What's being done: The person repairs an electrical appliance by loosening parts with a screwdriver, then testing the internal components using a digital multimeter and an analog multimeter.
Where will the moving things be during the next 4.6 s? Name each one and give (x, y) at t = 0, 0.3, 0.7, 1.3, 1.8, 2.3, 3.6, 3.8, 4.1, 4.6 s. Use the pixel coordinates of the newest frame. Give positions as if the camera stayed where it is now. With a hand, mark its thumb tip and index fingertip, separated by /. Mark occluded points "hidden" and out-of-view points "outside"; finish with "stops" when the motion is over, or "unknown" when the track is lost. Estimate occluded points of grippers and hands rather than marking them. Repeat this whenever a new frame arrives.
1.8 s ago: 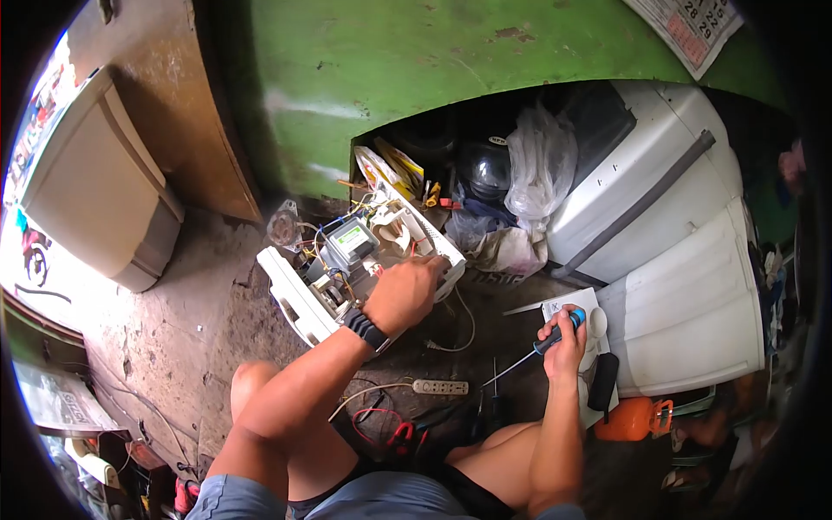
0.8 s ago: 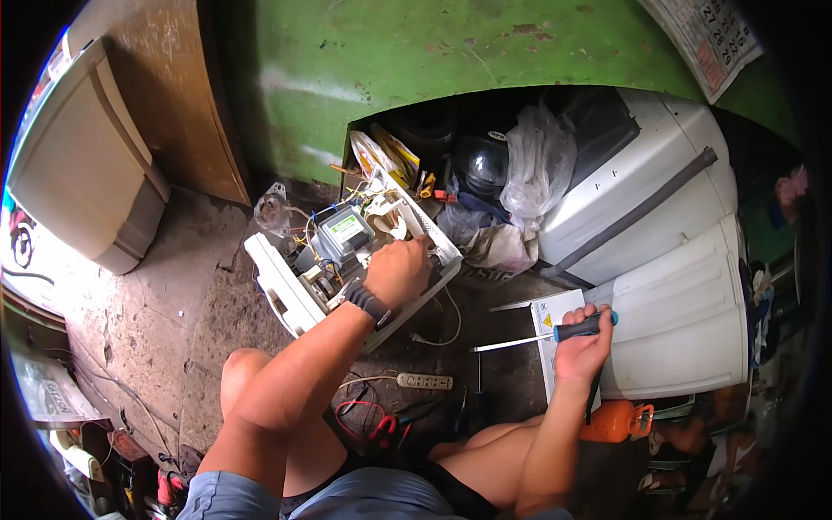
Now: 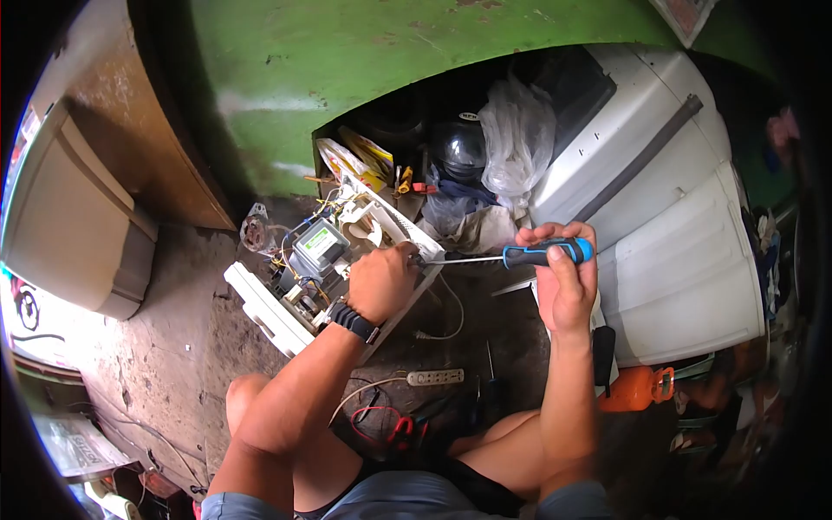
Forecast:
blue and black screwdriver: (510, 257) (510, 267) (511, 292) (494, 312) (483, 320) (489, 293) (506, 342) (510, 348) (447, 410) (395, 412)
right hand: (552, 249)/(564, 229) (539, 275)/(551, 254) (526, 319)/(544, 298) (500, 342)/(524, 331) (493, 349)/(512, 337) (502, 316)/(507, 294) (508, 369)/(521, 352) (513, 375)/(526, 359) (458, 403)/(457, 391) (407, 425)/(404, 409)

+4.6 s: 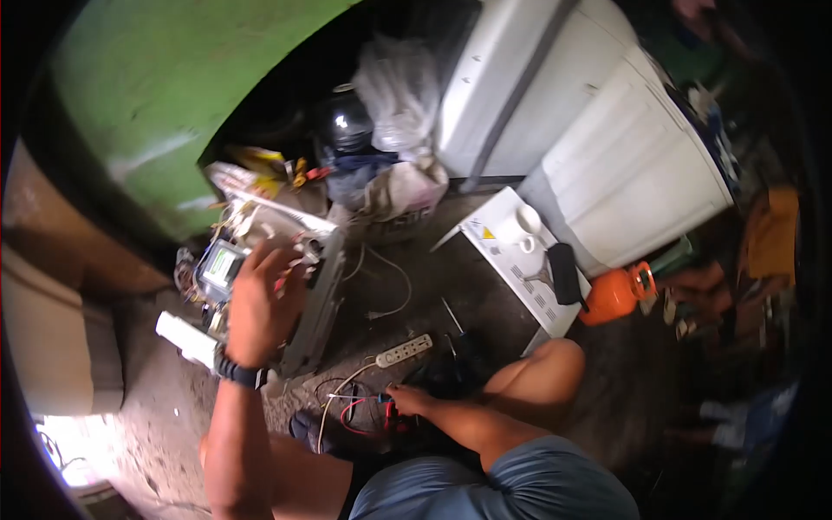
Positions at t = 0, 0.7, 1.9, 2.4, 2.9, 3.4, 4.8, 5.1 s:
blue and black screwdriver: (380, 398) (377, 377) stops
red and black clamp multimeter: (395, 420) (395, 420) hidden (443, 348) (199, 230) (234, 230) stops
left hand: (297, 270)/(297, 257) (285, 315)/(285, 304) (334, 364)/(324, 352) (441, 397)/(421, 345) (203, 272)/(210, 256) (222, 256)/(216, 237) (411, 400)/(415, 384) (414, 419)/(425, 391)
right hand: (396, 406)/(388, 392) (446, 360)/(447, 349) (434, 392)/(407, 373) (447, 344)/(416, 333) (325, 417)/(314, 378) (324, 409)/(325, 396) (414, 373)/(378, 349) (438, 369)/(402, 349)

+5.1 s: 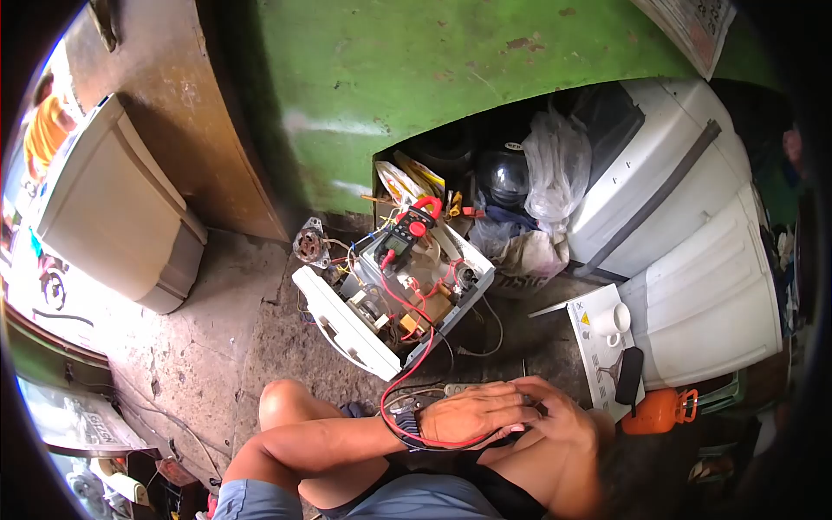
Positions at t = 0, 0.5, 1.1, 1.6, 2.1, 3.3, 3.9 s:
red test probe with lead: hidden (507, 392) (513, 321) (492, 263) (513, 251) (487, 259) (486, 259)
black test probe with lead: hidden hidden (497, 329) (477, 274) (458, 267) (464, 285) (463, 284)
left hand: (518, 433)/(536, 414) (508, 390)/(521, 373) (505, 354)/(503, 325) (482, 289)/(489, 263) (470, 263)/(469, 254) (468, 289)/(469, 277) (468, 290)/(468, 278)
right hand: (530, 408)/(514, 381) (500, 408)/(486, 385) (505, 332)/(506, 321) (488, 276)/(499, 267) (511, 253)/(514, 243) (483, 260)/(488, 252) (482, 261)/(486, 255)

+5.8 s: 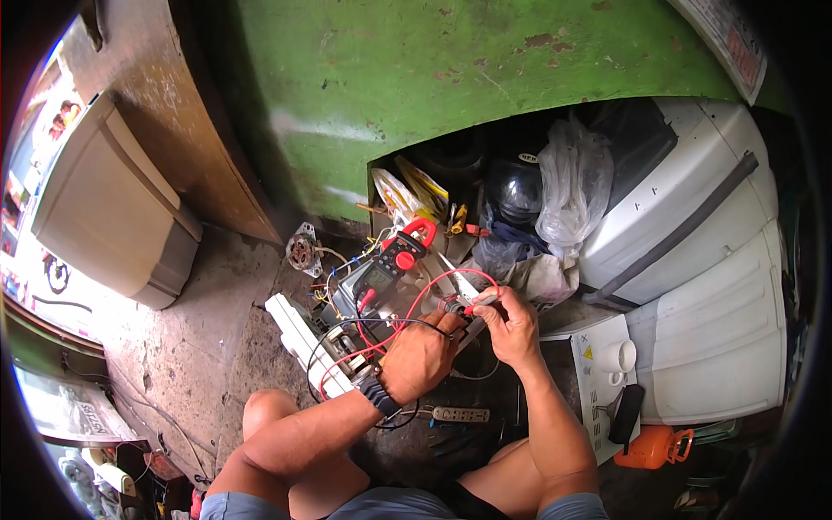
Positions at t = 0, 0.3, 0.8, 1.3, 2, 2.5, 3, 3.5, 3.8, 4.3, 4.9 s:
red test probe with lead: (481, 303) (482, 301) (499, 299) (496, 301) (489, 301) (479, 305) (479, 303) stops
black test probe with lead: hidden (455, 331) (444, 319) (445, 314) (449, 314) stops

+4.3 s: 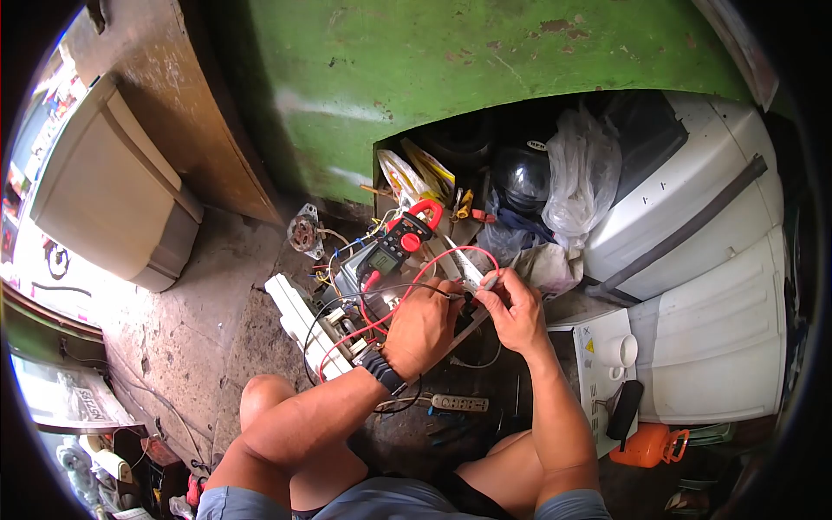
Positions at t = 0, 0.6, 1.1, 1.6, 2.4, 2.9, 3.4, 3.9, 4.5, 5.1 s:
red test probe with lead: (485, 283) (486, 283) (485, 284) (485, 284) (505, 283) (496, 282) (494, 283) (490, 283) stops
right hand: (479, 290)/(487, 285) (480, 290)/(488, 285) (479, 291)/(487, 285) (478, 291)/(487, 285) (496, 284)/(501, 278) (490, 284)/(495, 277) (488, 283)/(492, 279) (484, 283)/(490, 279) stops

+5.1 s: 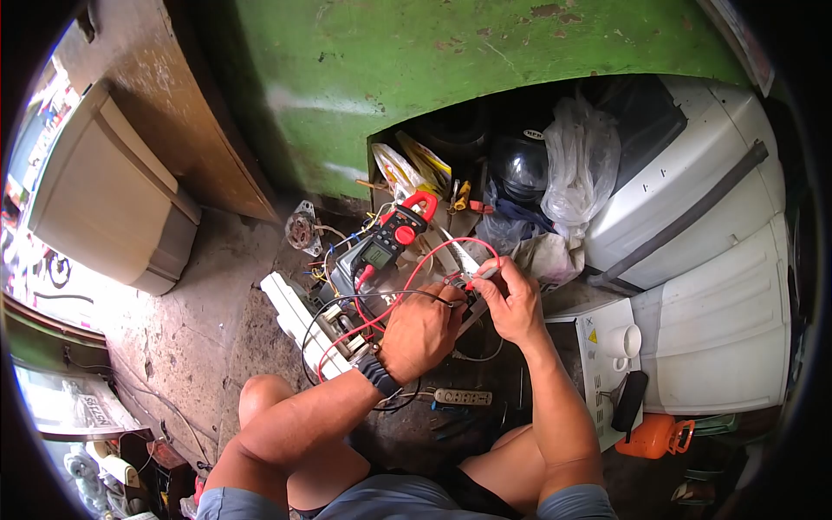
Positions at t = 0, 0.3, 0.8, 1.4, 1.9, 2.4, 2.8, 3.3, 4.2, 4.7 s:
red and black clamp multimeter: (395, 235) (395, 235) (395, 235) (395, 235) (395, 235) (395, 235) (395, 235) (395, 235) (409, 225) (381, 252)
red test probe with lead: (484, 276) (489, 277) (498, 278) (493, 280) (487, 279) (486, 277) (488, 276) (479, 324) hidden hidden
left hand: (459, 312)/(458, 299) (458, 310)/(458, 299) (457, 303)/(456, 291) (455, 300)/(454, 289) (455, 300)/(454, 290) (453, 302)/(454, 288) (460, 306)/(459, 293) (457, 345)/(443, 329) (393, 235)/(383, 231) (369, 268)/(356, 257)

